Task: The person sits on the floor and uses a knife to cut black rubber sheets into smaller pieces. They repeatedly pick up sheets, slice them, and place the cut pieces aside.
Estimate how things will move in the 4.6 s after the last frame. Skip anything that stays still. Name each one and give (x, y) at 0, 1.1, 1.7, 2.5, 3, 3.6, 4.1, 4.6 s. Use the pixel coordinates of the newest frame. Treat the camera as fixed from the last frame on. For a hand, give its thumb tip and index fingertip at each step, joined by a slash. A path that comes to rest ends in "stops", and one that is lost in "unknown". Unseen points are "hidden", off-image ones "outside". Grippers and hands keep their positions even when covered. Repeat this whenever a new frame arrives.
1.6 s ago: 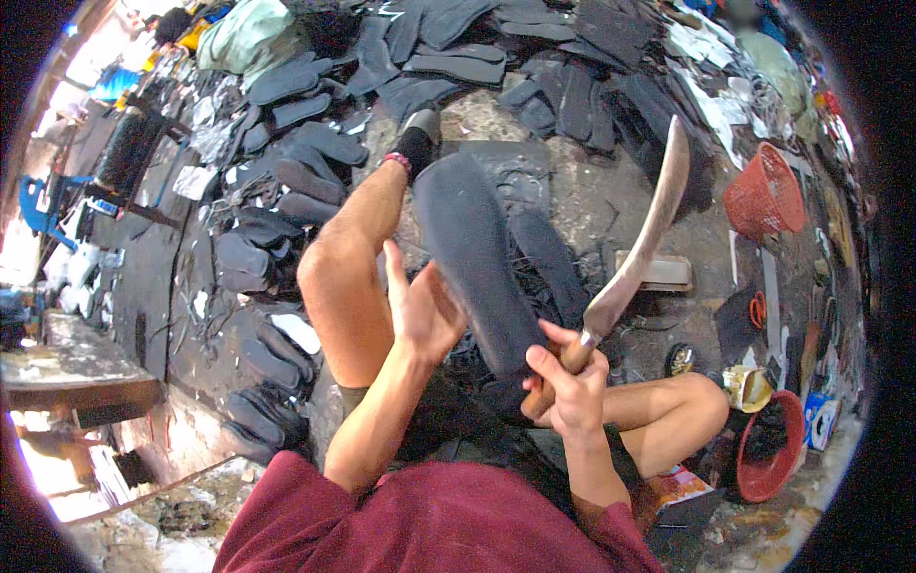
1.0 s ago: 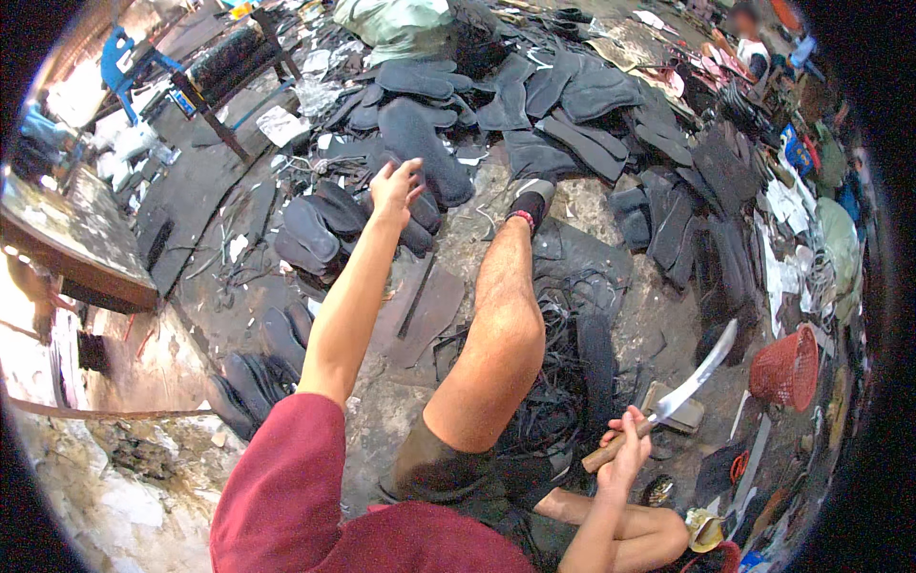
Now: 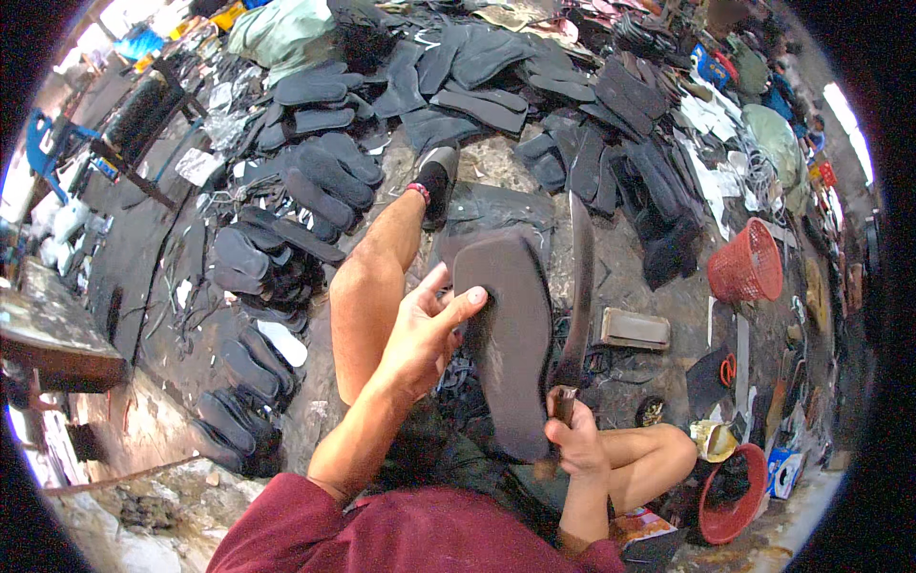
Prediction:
long curved knife: (578, 308) (433, 328) (465, 303) (513, 389) (444, 292) (425, 340) (444, 372) (629, 313)
black rubber sole: (508, 341) (412, 405) (425, 407) (435, 293) (429, 325) (415, 417) (414, 420) (371, 160)
left hand: (480, 294)/(457, 255) (412, 359)/(422, 351) (374, 335)/(424, 363) (462, 302)/(467, 301) (456, 368)/(451, 347) (408, 341)/(425, 331) (415, 376)/(421, 365) (416, 247)/(409, 229)
right hand: (541, 424)/(545, 405) (522, 379)/(509, 349) (529, 328)/(505, 314) (553, 470)/(554, 451) (495, 354)/(494, 325) (484, 412)/(486, 383) (528, 410)/(516, 379) (619, 395)/(624, 370)

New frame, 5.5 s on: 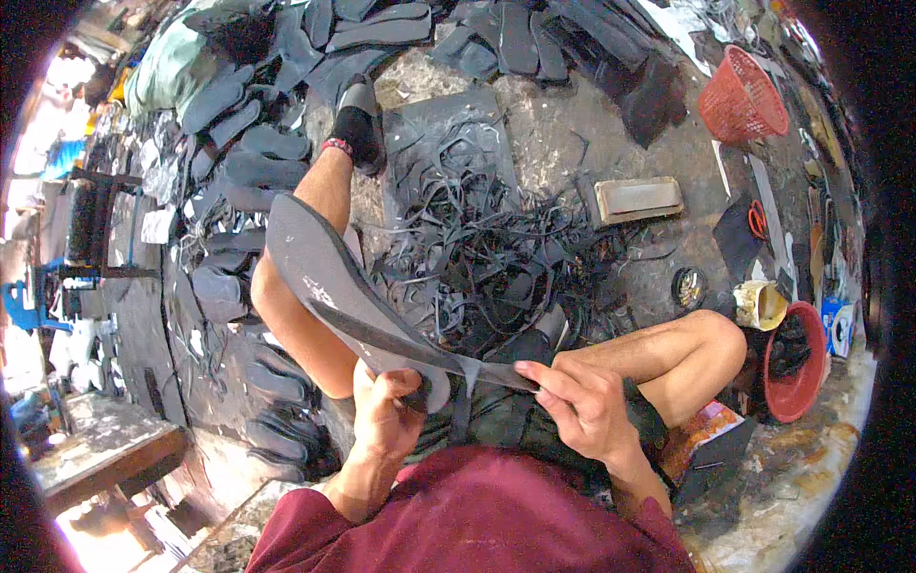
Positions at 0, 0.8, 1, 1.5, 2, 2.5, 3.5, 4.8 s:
long curved knife: (422, 354) (413, 285) (352, 214) (590, 122) (635, 119) (634, 171) (577, 203) (645, 188)
black rubber sole: (351, 304) (357, 311) (362, 308) (464, 271) (520, 289) (224, 167) (257, 186) (257, 186)
left hand: (412, 380)/(409, 340) (401, 350)/(421, 331) (419, 358)/(421, 331) (440, 334)/(493, 326) (485, 359)/(482, 319) (240, 221)/(250, 221) (322, 197)/(297, 184) (513, 174)/(481, 140)
right hand: (546, 390)/(528, 365) (480, 340)/(472, 314) (437, 286)/(424, 252) (502, 208)/(522, 173) (590, 203)/(596, 209) (599, 243)/(607, 239) (555, 284)/(563, 279) (603, 233)/(603, 222)

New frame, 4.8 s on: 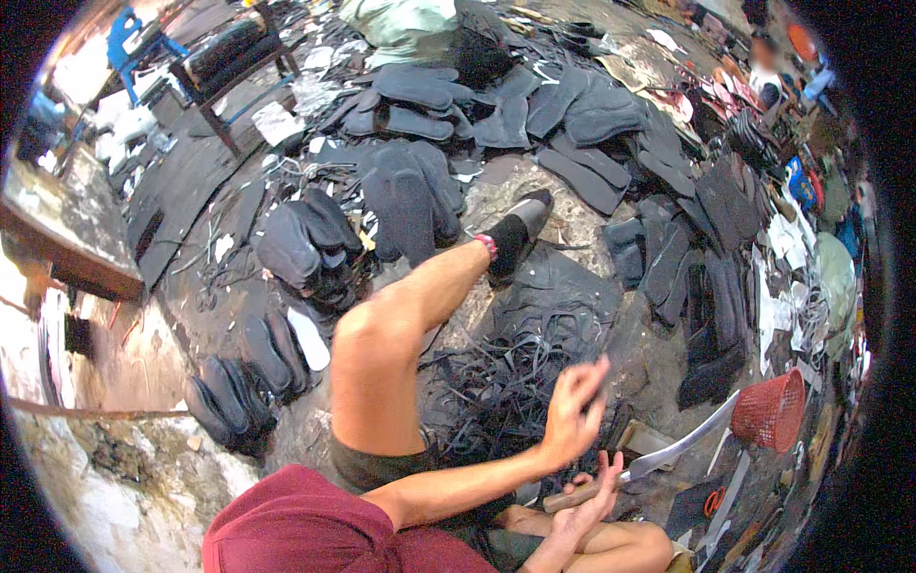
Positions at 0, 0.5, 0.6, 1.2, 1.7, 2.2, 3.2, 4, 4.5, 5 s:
long curved knife: (666, 454) (710, 505) (733, 521) (522, 498) (510, 462) (489, 393) (507, 453) (457, 444) (498, 422) (547, 484)
black rubber sole piece: hidden (556, 539) (526, 553) (479, 371) (473, 395) (468, 409) (415, 498) (414, 503) (424, 487) (533, 399)
black rubber sole piece: hidden (605, 518) (587, 534) (565, 363) (553, 396) (544, 418) (514, 468) stops
left hand: (601, 394)/(605, 361) (551, 512)/(636, 476) (524, 528)/(574, 499) (493, 397)/(460, 344) (486, 431)/(459, 379) (473, 454)/(447, 389) (467, 429)/(475, 426) (463, 480)/(462, 469) (413, 445)/(459, 435) (548, 414)/(541, 389)
right hand: (618, 467)/(620, 455) (631, 556)/(644, 527) (645, 552)/(653, 527) (522, 558)/(533, 537) (509, 513)/(524, 492) (494, 484)/(508, 463) (511, 522)/(520, 497) (528, 487)/(529, 452) (567, 469)/(541, 449) (531, 545)/(546, 527)

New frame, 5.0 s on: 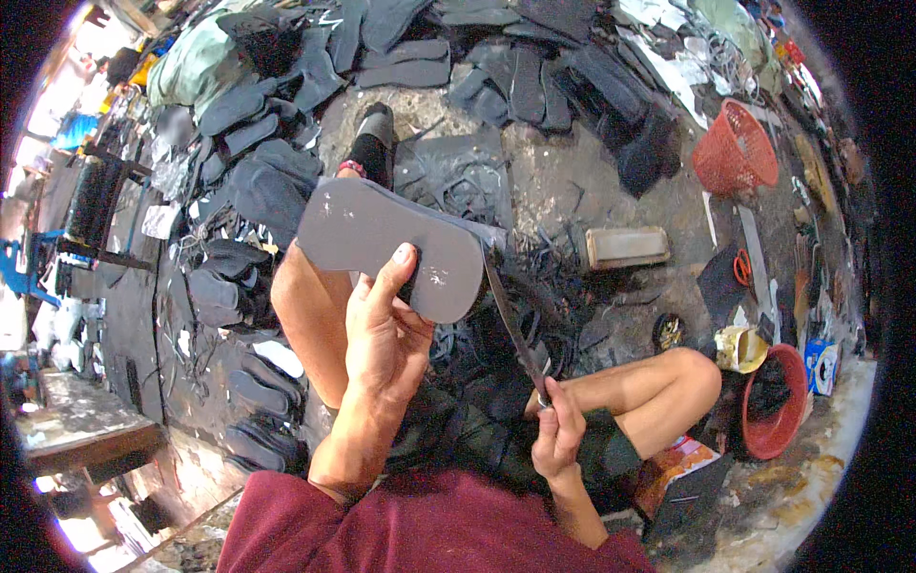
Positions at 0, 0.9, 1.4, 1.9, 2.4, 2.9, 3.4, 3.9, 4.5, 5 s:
long curved knife: (515, 332) (469, 375) (416, 319) (349, 189) (436, 380) (381, 381) (323, 330) (418, 246) (475, 292) (465, 283)
black rubber sole piece: (389, 251) (363, 286) (377, 308) (385, 311) (376, 408) (370, 410) (377, 405) (367, 371) (393, 244) (377, 257)
left hand: (404, 252)/(401, 239) (367, 294)/(392, 287) (395, 349)/(398, 325) (420, 376)/(409, 338) (320, 334)/(348, 329) (318, 347)/(330, 343) (364, 362)/(372, 348) (349, 381)/(375, 314) (430, 319)/(411, 269) (423, 365)/(402, 299)
right hand: (546, 405)/(548, 377) (525, 429)/(521, 404) (489, 384)/(479, 348) (424, 250)/(408, 214) (496, 412)/(481, 385) (485, 384)/(462, 358) (430, 333)/(391, 302) (514, 312)/(484, 298) (527, 377)/(528, 342) (512, 313)/(506, 276)

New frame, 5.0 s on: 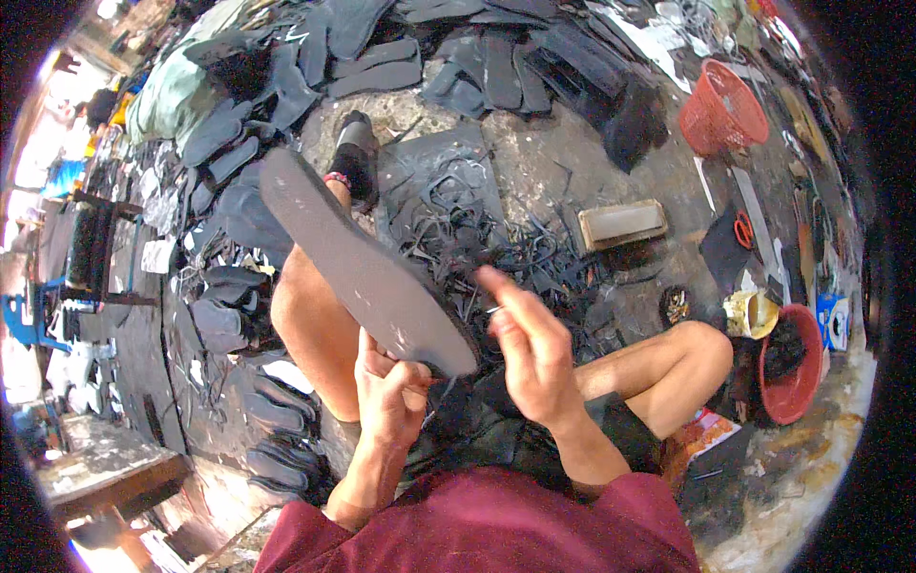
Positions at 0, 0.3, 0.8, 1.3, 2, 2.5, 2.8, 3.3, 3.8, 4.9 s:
long curved knife: (451, 286) (561, 214) (620, 230) (595, 259) (592, 248) (568, 258) (485, 358) (381, 257) (421, 355) (379, 269)
black rubber sole piece: (365, 268) (371, 346) (492, 336) (173, 118) (204, 147) stops
black rubber sole piece: (474, 343) (474, 343) (474, 343) (474, 343) (499, 275) (382, 291) (373, 332) (392, 337) (370, 415) (409, 398)
left hand: (421, 372)/(393, 308) (412, 345)/(392, 322) (456, 387)/(444, 349) (128, 204)/(148, 190) (338, 308)/(326, 278) (370, 305)/(366, 275) (356, 325)/(361, 302) (392, 342)/(378, 310) (329, 346)/(348, 332) (335, 381)/(402, 356)
right hand: (503, 311)/(492, 274) (539, 311)/(528, 273) (545, 253)/(536, 256) (543, 311)/(546, 302) (514, 362)/(552, 342) (584, 343)/(590, 314) (572, 406)/(558, 388) (448, 318)/(435, 290) (483, 400)/(468, 375) (469, 246)/(452, 254)

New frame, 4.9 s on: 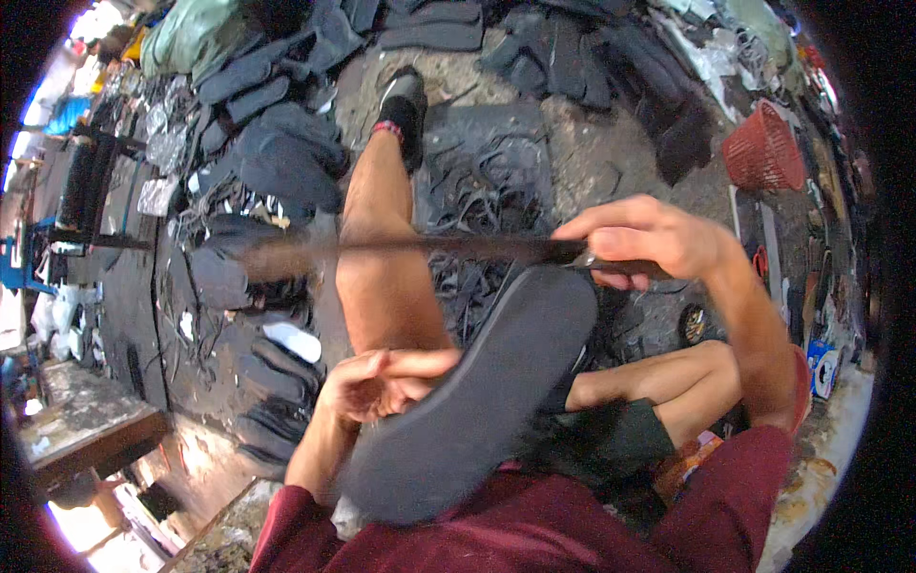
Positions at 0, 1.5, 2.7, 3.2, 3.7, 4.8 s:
long curved knife: (472, 248) (551, 348) (552, 241) (495, 372) (423, 306) (598, 336)
black rubber sole piece: (472, 394) (444, 246) (463, 365) (429, 399) (433, 391) (478, 254)
left hand: (397, 372)/(463, 345) (502, 303)/(465, 258) (443, 321)/(435, 286) (401, 335)/(409, 308) (436, 353)/(434, 332) (506, 270)/(519, 252)
right hand: (590, 246)/(553, 246) (587, 413)/(590, 387) (551, 393)/(554, 327) (541, 414)/(537, 389) (557, 327)/(523, 296) (615, 401)/(627, 355)

